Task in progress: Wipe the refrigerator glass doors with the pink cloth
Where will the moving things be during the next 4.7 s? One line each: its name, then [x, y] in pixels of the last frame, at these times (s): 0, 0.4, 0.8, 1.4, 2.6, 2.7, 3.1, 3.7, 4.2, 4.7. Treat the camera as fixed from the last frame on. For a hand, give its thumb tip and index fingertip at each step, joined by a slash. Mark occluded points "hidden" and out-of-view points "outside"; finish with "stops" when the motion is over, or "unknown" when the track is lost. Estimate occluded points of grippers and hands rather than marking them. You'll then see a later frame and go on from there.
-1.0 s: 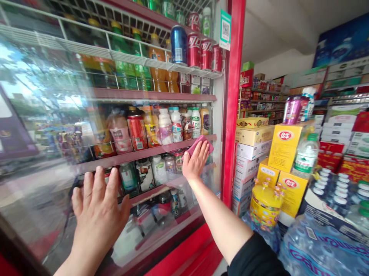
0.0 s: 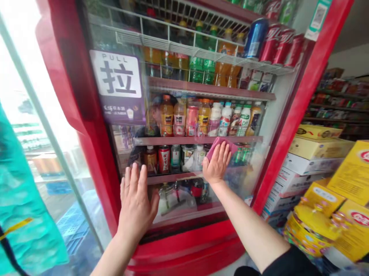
pink cloth: [221, 150] [175, 148] [132, 158] [174, 162] [151, 164] [155, 161] [205, 150] [245, 149] [236, 136] [267, 149]
left hand: [154, 189]/[143, 166] [139, 198]/[124, 175] [116, 208]/[95, 184] [138, 203]/[125, 176] [150, 187]/[139, 164] [153, 185]/[143, 162] [182, 182]/[177, 159] [198, 178]/[195, 155] [205, 177]/[205, 154] [204, 178]/[205, 157]
right hand: [204, 157]/[218, 144] [159, 162]/[164, 144] [115, 173]/[111, 154] [166, 177]/[161, 162] [140, 183]/[129, 171] [146, 180]/[136, 168] [195, 165]/[195, 149] [230, 151]/[243, 142] [225, 148]/[228, 133] [255, 153]/[268, 145]

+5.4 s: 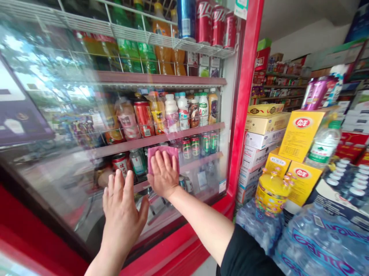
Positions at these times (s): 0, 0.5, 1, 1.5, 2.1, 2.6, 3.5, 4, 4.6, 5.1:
pink cloth: [163, 159] [186, 151] [134, 170] [78, 203] [163, 176] [95, 203] [196, 160] [152, 173] [216, 150] [182, 156]
left hand: [145, 194]/[130, 171] [119, 216]/[91, 196] [70, 257]/[18, 244] outside [99, 246]/[67, 226] [85, 253]/[44, 236] [148, 217]/[131, 195] [141, 218]/[120, 196] [165, 207]/[153, 184] [163, 209]/[148, 186]
right hand: [149, 174]/[151, 157] [173, 164]/[177, 149] [116, 188]/[118, 169] [55, 235]/[35, 221] [151, 193]/[146, 182] [88, 225]/[69, 216] [183, 173]/[185, 160] [144, 195]/[135, 182] [204, 157]/[212, 145] [175, 168]/[174, 154]

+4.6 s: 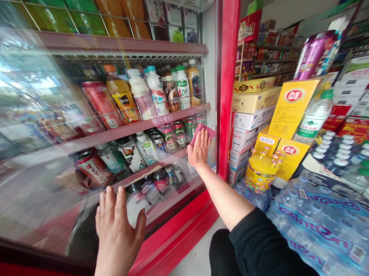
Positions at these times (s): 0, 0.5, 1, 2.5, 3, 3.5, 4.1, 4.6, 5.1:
pink cloth: [202, 136] [161, 147] [186, 121] [104, 111] [109, 99] [175, 80] [6, 68] [192, 56] [155, 21]
left hand: [142, 208]/[120, 187] [136, 213]/[110, 192] [146, 205]/[128, 184] unknown
right hand: [189, 145]/[197, 131] [154, 162]/[150, 146] [171, 137]/[175, 117] [80, 134]/[85, 97] [104, 130]/[82, 96] [157, 76]/[182, 69] [26, 115]/outside [177, 72]/[184, 41] [130, 25]/[155, 3]

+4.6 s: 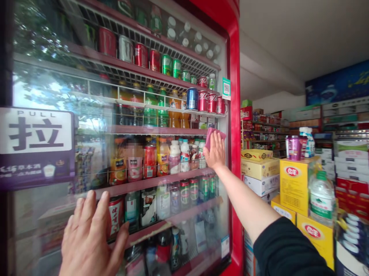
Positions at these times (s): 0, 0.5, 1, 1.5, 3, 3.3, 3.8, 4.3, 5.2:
pink cloth: [215, 140] [200, 128] [127, 115] [43, 121] [224, 135] [198, 145] [76, 148] [72, 177] [94, 206]
left hand: [123, 224]/[105, 193] [75, 239]/[37, 207] outside outside [154, 187]/[147, 160] [134, 183]/[128, 154] [53, 193]/[32, 155] [45, 220]/[36, 183] [75, 246]/[71, 207]
right hand: [205, 147]/[211, 133] [188, 129]/[201, 121] [104, 126]/[120, 104] outside [213, 136]/[223, 127] [186, 150]/[196, 136] [48, 172]/[40, 144] [47, 211]/[12, 193] [65, 249]/[36, 231]

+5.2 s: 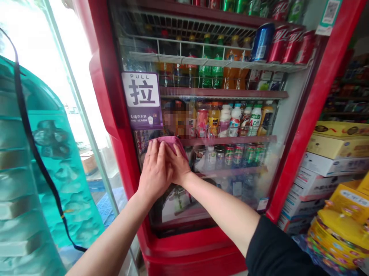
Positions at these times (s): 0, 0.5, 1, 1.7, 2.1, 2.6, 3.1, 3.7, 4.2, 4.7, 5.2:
pink cloth: [171, 147] [189, 144] [200, 145] [180, 151] [199, 151] [150, 153] [176, 150] [194, 147] [215, 147] [242, 147] [263, 161]
left hand: [170, 165]/[164, 143] [196, 162]/[186, 142] [197, 160]/[196, 141] [183, 166]/[177, 145] [198, 168]/[195, 144] [151, 168]/[146, 146] [175, 164]/[174, 143] [198, 165]/[195, 142] [219, 163]/[220, 143] [247, 162]/[253, 144] [262, 176]/[273, 160]
right hand: [161, 167]/[149, 153] [190, 160]/[181, 149] [201, 157]/[193, 146] [184, 163]/[177, 147] [203, 165]/[198, 148] [157, 167]/[147, 151] [180, 164]/[172, 148] [196, 162]/[190, 146] [228, 161]/[223, 147] [252, 171]/[258, 157] [263, 190]/[278, 180]

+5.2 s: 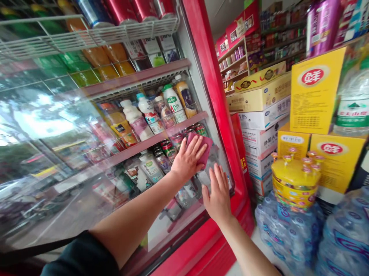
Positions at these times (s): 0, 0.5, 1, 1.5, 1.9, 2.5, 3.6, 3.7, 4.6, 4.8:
pink cloth: [198, 149] [182, 95] [201, 129] [180, 110] [171, 104] [178, 107] [149, 143] [143, 141] outside outside
left hand: [204, 165]/[206, 143] [196, 112]/[187, 82] [214, 146]/[215, 125] [199, 129]/[193, 100] [195, 122]/[190, 92] [195, 128]/[192, 99] [154, 152]/[153, 126] [149, 151]/[145, 124] outside outside
right hand: [206, 183]/[212, 167] [213, 190]/[216, 175] [215, 188]/[216, 174] [220, 184]/[224, 173] [217, 185]/[220, 174] [209, 188]/[210, 178] [165, 168]/[159, 150] [154, 156]/[148, 136] outside outside

